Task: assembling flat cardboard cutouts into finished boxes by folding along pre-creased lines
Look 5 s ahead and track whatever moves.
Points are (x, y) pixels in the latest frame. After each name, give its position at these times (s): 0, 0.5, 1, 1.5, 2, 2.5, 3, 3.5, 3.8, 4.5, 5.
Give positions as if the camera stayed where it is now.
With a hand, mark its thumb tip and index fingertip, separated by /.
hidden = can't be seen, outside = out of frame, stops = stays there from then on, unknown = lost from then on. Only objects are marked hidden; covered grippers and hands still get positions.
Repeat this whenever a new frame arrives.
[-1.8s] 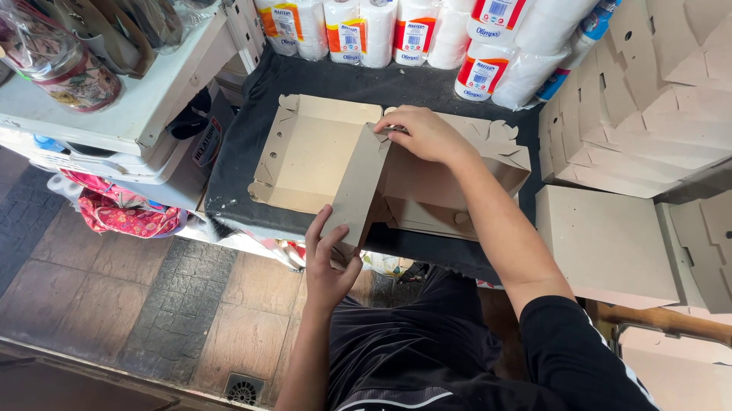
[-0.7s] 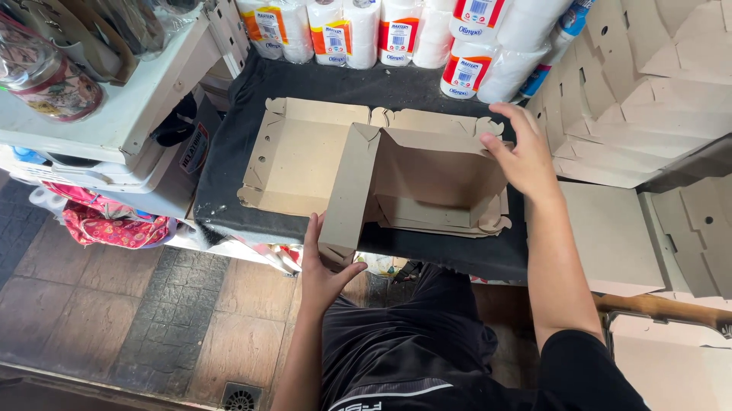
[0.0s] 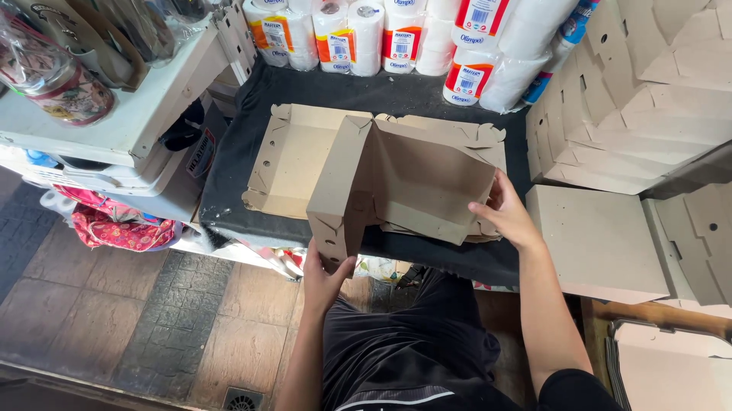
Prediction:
brown cardboard pizza box: (395, 188) (384, 185) (387, 186) (366, 187) (366, 180) (487, 200) (616, 241) stops
brown cardboard pizza box: (303, 162) (303, 162) (303, 162) (303, 162) (303, 162) (303, 162) (303, 162) (303, 162) (303, 162) (402, 174) (398, 176)
left hand: (357, 261)/(324, 231) (386, 241)/(346, 209) (378, 248)/(354, 214) (395, 257)/(351, 217) (363, 236)/(338, 216) (448, 243)/(435, 216) (444, 241)/(446, 221) (435, 234)/(438, 220) (432, 226)/(435, 218) (406, 249)/(406, 243) (403, 238)/(404, 237)
right hand: (465, 209)/(482, 164) (392, 245)/(424, 198) (394, 239)/(421, 198) (380, 256)/(385, 215) (416, 255)/(420, 255) (501, 259)/(503, 248) (601, 287)/(605, 305) (585, 301)/(576, 305) (509, 283)/(514, 279) (488, 245)/(498, 232) (491, 243)/(497, 226)

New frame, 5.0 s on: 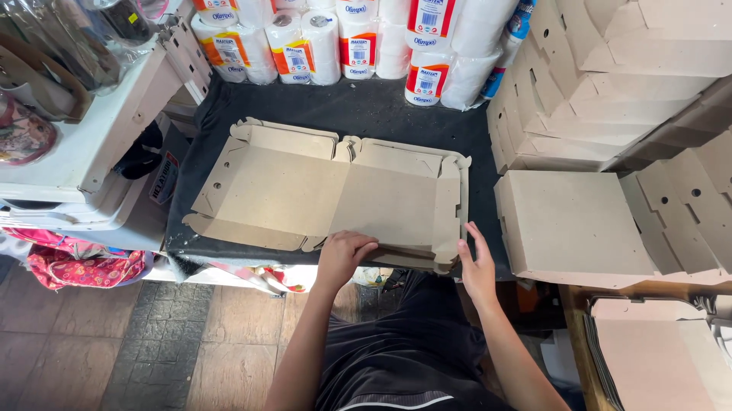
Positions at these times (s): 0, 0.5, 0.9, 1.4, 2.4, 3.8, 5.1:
brown cardboard pizza box: (339, 199) (342, 199) (342, 201) (342, 200) (336, 204) (329, 217) (353, 199)
left hand: (376, 245)/(377, 243) (379, 227)/(377, 228) (385, 226)/(380, 228) (384, 224)/(380, 227) (412, 255)/(410, 251) (413, 279)/(407, 273) (363, 236)/(362, 234)
right hand: (461, 241)/(466, 224) (466, 219)/(466, 198) (439, 216)/(461, 194) (437, 215)/(461, 193) (447, 188)/(456, 167) (436, 162)/(431, 168) (427, 206)/(412, 204)

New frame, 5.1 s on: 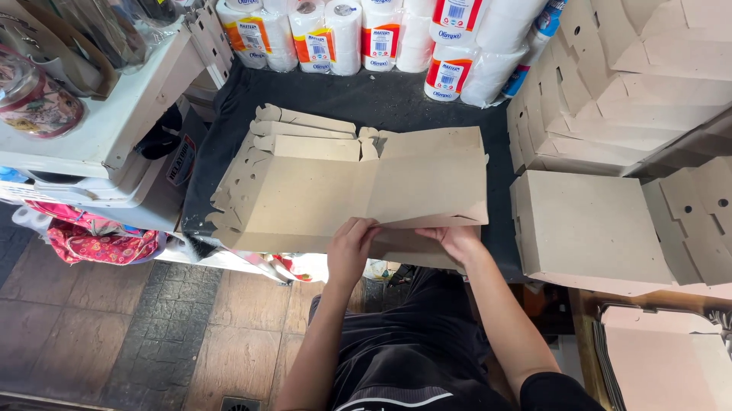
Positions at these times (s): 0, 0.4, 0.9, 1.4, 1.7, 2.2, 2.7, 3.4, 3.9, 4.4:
brown cardboard pizza box: (368, 192) (386, 194) (395, 190) (393, 194) (392, 189) (392, 192) (392, 193) (390, 187) (384, 187) (369, 191)
left hand: (378, 229)/(377, 226) (395, 245)/(384, 216) (349, 235)/(350, 231) (369, 225)/(369, 218) (376, 225)/(377, 219) (391, 229)/(375, 221) (390, 222)/(370, 226) (393, 243)/(378, 227) (326, 232)/(320, 229) (314, 233)/(275, 211)
right hand: (443, 202)/(428, 200) (402, 230)/(394, 219) (414, 208)/(400, 206) (408, 204)/(417, 196) (400, 212)/(420, 195) (407, 207)/(423, 197) (415, 206)/(427, 203) (397, 220)/(417, 200) (404, 218)/(411, 205) (395, 228)/(389, 234)

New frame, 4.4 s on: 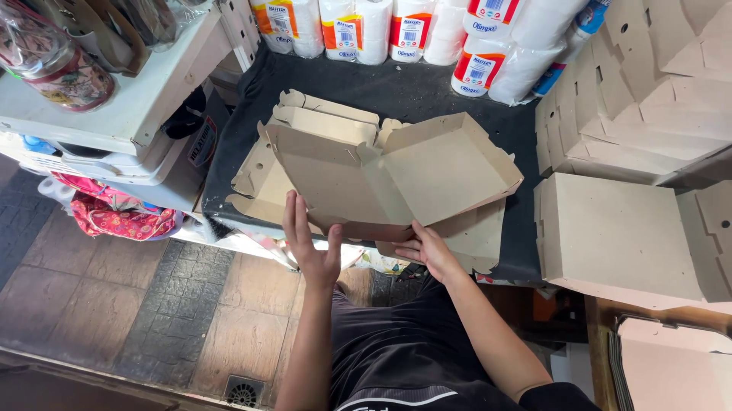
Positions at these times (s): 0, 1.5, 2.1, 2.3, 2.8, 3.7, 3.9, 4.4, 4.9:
brown cardboard pizza box: (391, 183) (427, 175) (424, 175) (426, 174) (433, 186) (431, 185) (431, 185) (430, 187) (438, 187)
left hand: (336, 221)/(298, 197) (426, 238)/(402, 186) (425, 236)/(408, 195) (427, 240)/(412, 200) (437, 259)/(429, 226) (434, 251)/(427, 221) (434, 250)/(426, 220) (430, 254)/(422, 226) (423, 257)/(421, 236)
right hand: (413, 222)/(406, 228) (422, 222)/(415, 213) (424, 224)/(419, 219) (435, 199)/(425, 192) (406, 101)/(405, 70) (403, 129)/(395, 112) (399, 128)/(397, 116) (401, 124)/(403, 111) (382, 142)/(387, 108)

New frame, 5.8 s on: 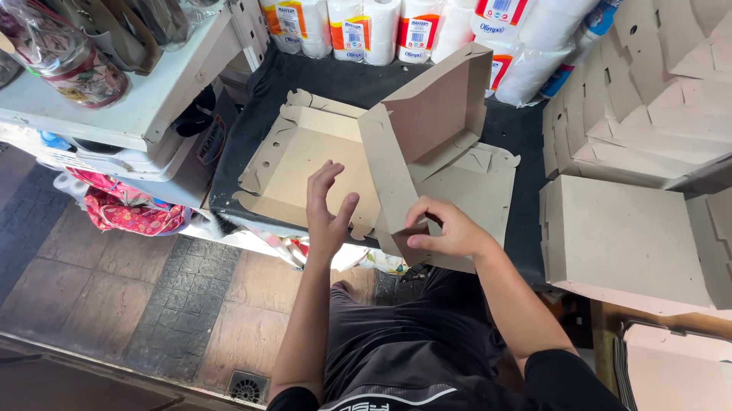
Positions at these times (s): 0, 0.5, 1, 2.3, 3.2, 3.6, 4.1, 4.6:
brown cardboard pizza box: (417, 160) (430, 167) (434, 173) (431, 174) (434, 179) stops
left hand: (358, 192)/(344, 167) (412, 186)/(385, 135) (427, 211)/(394, 157) (421, 208)/(405, 161) (395, 187)/(399, 150) (389, 199)/(401, 161) (395, 197)/(404, 161) (400, 205)/(398, 160)
right hand: (407, 243)/(408, 227) (421, 225)/(398, 215) (417, 135)/(399, 131) (409, 145)/(398, 117) (416, 133)/(402, 122) (411, 143)/(404, 128) (407, 143)/(405, 126) (405, 146)/(405, 129)

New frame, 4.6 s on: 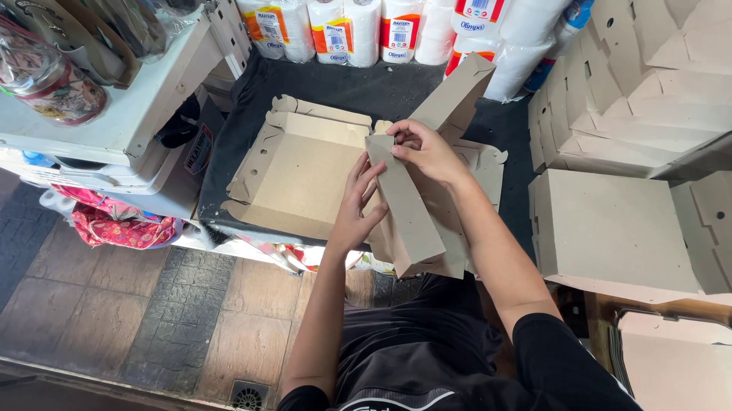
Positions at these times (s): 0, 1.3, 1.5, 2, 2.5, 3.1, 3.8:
brown cardboard pizza box: (421, 180) (412, 178) (404, 178) (382, 186) (387, 167) (392, 172) (379, 156)
left hand: (388, 207)/(384, 163) (337, 211)/(344, 176) (333, 211)/(334, 172) (306, 201)/(303, 165) (358, 203)/(325, 170) (402, 201)/(365, 163) (384, 206)/(335, 187)
right hand: (391, 148)/(389, 131) (498, 76)/(509, 52) (464, 103)/(482, 67) (456, 195)/(449, 126) (428, 188)/(440, 126) (408, 204)/(427, 143) (430, 221)/(424, 199)

